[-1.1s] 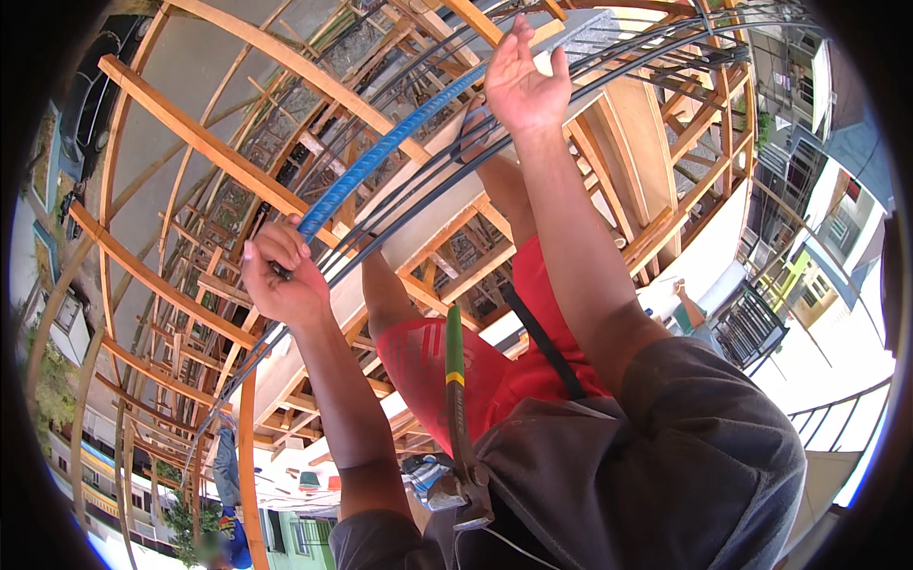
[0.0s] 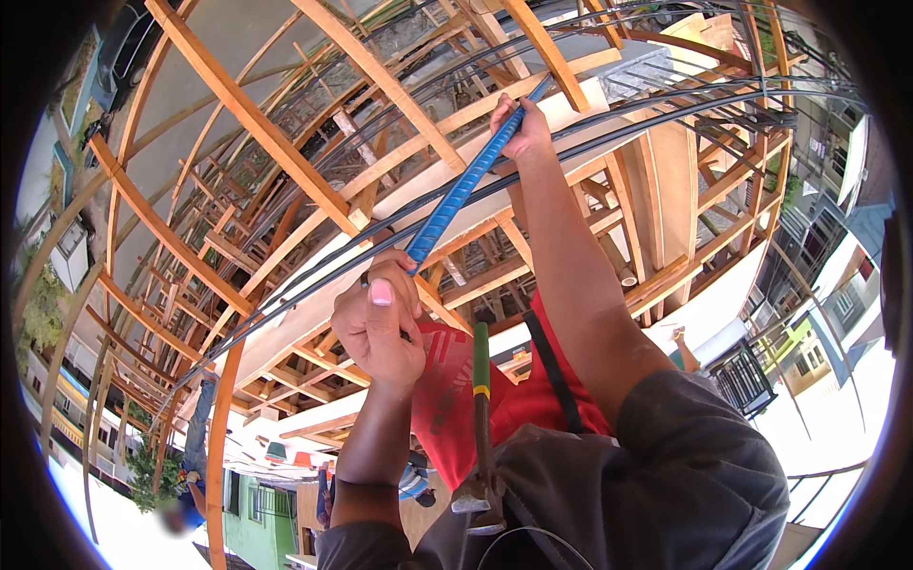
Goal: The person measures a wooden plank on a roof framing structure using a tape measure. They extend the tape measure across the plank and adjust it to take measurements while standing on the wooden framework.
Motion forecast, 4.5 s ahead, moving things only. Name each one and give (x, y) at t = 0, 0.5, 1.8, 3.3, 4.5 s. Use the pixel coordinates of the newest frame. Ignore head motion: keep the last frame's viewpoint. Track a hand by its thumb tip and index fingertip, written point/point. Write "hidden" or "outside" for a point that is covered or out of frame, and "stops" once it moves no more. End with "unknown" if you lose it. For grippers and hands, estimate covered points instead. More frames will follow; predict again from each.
blue ribbed steel bar: (468, 181) (439, 169) (401, 171) (420, 169) (372, 97)
left hand: (372, 279)/(403, 331) (341, 236)/(354, 296) (332, 213)/(343, 217) (336, 239)/(342, 242) (198, 151)/(211, 174)
right hand: (523, 97)/(497, 96) (537, 107)/(511, 98) (502, 98)/(492, 101) (502, 101)/(495, 106) (488, 67)/(484, 67)

